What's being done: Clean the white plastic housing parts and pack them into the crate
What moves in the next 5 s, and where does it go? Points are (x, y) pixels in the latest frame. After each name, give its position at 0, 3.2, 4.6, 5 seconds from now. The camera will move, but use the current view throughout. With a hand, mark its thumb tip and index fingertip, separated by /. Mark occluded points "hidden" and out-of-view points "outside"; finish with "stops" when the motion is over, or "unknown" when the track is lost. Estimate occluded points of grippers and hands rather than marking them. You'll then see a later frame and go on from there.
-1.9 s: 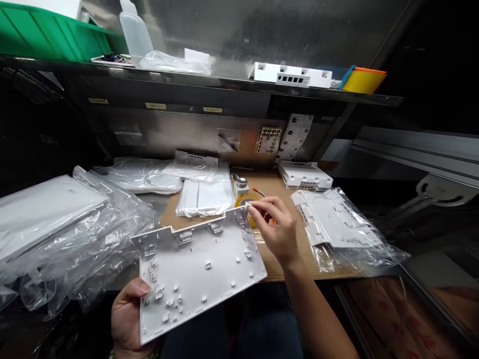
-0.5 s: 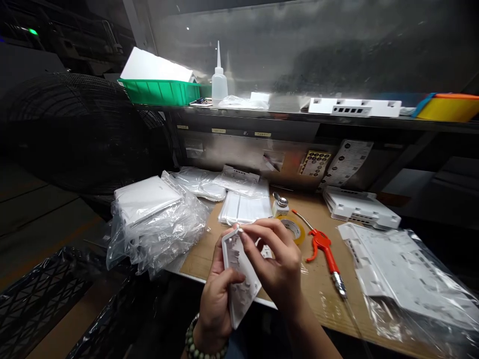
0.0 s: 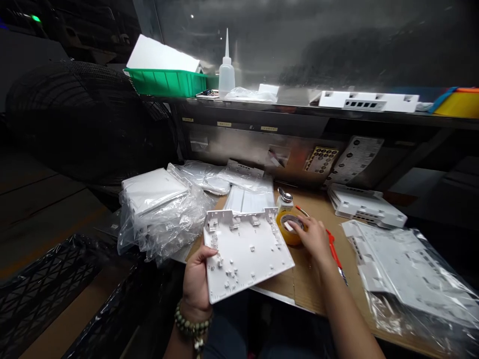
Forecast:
white plastic housing: (245, 251) (303, 282) (320, 267) (317, 268)
left hand: (218, 251)/(223, 226) (262, 226)/(262, 234) (253, 215)/(253, 211) (254, 215)/(250, 204)
right hand: (297, 221)/(299, 219) (353, 289)/(326, 278) (357, 290)/(341, 276) (353, 290)/(340, 275)

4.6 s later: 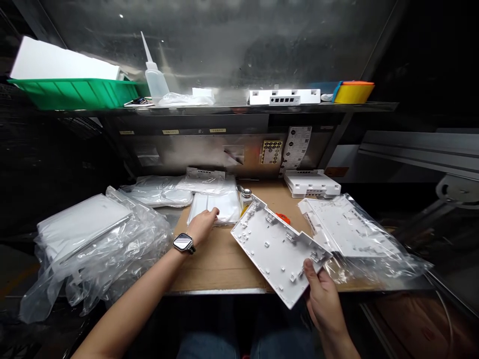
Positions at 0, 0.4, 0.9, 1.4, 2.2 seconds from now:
white plastic housing: (278, 249) (276, 251) (273, 251) (262, 238) (249, 228)
left hand: (216, 219)/(216, 215) (217, 218)/(212, 208) (218, 217)/(213, 209) (218, 216)/(214, 207) (206, 196)/(219, 179)
right hand: (304, 260)/(297, 250) (302, 261)/(296, 250) (297, 261)/(294, 250) (279, 249)/(275, 246) (260, 245)/(259, 239)

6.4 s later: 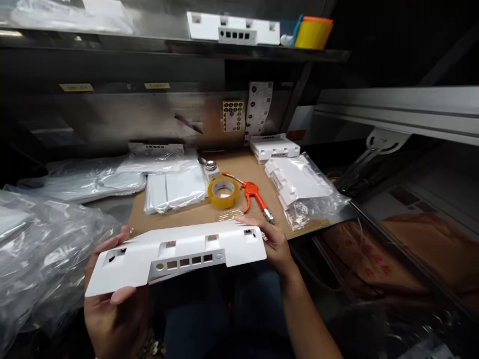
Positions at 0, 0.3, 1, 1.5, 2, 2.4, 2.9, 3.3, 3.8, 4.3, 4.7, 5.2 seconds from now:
white plastic housing: (178, 255) (187, 254) (204, 251) (195, 264) (154, 269) (155, 268) (156, 269) (164, 262) (167, 258) (162, 256) (162, 250) (178, 255)
small white wipe: hidden hidden hidden hidden (217, 188) (214, 210) (203, 230) (190, 246) (161, 286) outside (212, 250) (239, 215)
left hand: (128, 281)/(118, 236) (129, 287)/(126, 237) (166, 287)/(141, 240) (136, 260)/(156, 254) (96, 295)/(108, 289) (93, 295)/(108, 261) (102, 298)/(106, 261) (112, 288)/(117, 258) (123, 276)/(137, 245) (126, 272)/(153, 244) (60, 281)/(123, 238) (37, 307)/(136, 238)
right hand: (249, 233)/(241, 219) (248, 237)/(241, 224) (252, 237)/(249, 224) (244, 227)/(234, 218) (218, 192)/(221, 190) (214, 211)/(212, 202) (204, 235)/(201, 229) (193, 250)/(189, 245) (168, 289)/(162, 284) (129, 352)/(118, 346) (206, 260)/(207, 245) (233, 218)/(234, 213)

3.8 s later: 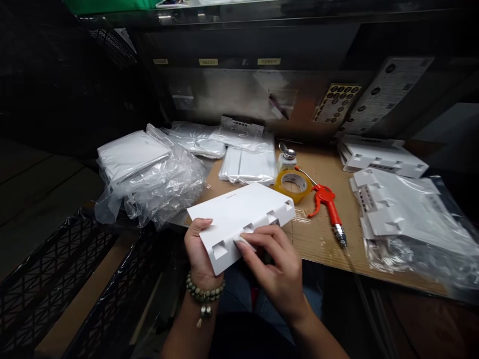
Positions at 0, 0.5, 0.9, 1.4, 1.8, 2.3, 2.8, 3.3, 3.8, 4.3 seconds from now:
white plastic housing: (239, 221) (238, 218) (240, 213) (250, 223) (250, 226) (264, 225) (271, 225) (272, 226) (259, 207) (254, 205)
small white wipe: (241, 242) (209, 277) (300, 239) (316, 216) (322, 218) (343, 214) (337, 219) (350, 231) (238, 246) (249, 240)
left hand: (211, 218)/(219, 200) (214, 216)/(232, 205) (182, 201)/(216, 190) (172, 211)/(223, 194) (191, 209)/(220, 200) (226, 235)/(229, 228) (230, 235)/(238, 228) (226, 207)/(250, 207) (233, 193)/(253, 187) (218, 194)/(240, 185)
right hand: (245, 248)/(243, 241) (215, 276)/(213, 267) (289, 244)/(297, 231) (312, 217)/(306, 211) (321, 218)/(316, 214) (349, 216)/(336, 214) (341, 219)/(328, 219) (355, 232)/(347, 224) (248, 254)/(244, 245) (259, 246)/(254, 239)

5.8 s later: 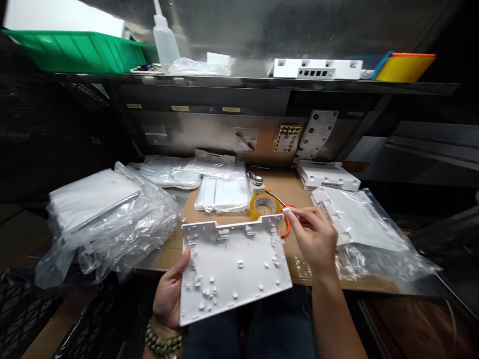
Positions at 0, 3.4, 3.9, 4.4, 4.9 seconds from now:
white plastic housing: (234, 267) outside (167, 329) (231, 293) (292, 259)
red air blow gun: (286, 221) outside (267, 321) (312, 220) (312, 220)
left hand: (195, 252)/(219, 237) outside unknown
right hand: (287, 215)/(286, 210) outside (270, 321)/(259, 307) (290, 225)/(291, 215) (339, 264)/(319, 254)

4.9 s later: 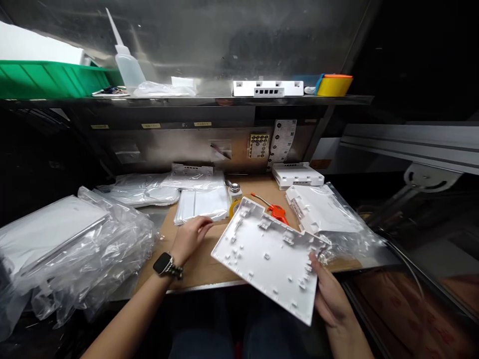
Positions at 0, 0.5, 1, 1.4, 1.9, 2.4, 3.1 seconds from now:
white plastic housing: (271, 257) (288, 246) (290, 248) (264, 241) (235, 226) (234, 226) (239, 224)
left hand: (213, 226)/(214, 227) (208, 220)/(211, 215) (210, 218)/(206, 212) (206, 214)/(205, 204) (205, 210)/(203, 212) (215, 215)/(216, 204) (197, 198)/(216, 186)
right hand: (307, 253)/(295, 249) (327, 250)/(314, 243) (322, 251)/(311, 247) (289, 246)/(283, 244) (246, 239)/(244, 235) (247, 244)/(249, 229) (249, 247)/(250, 236)

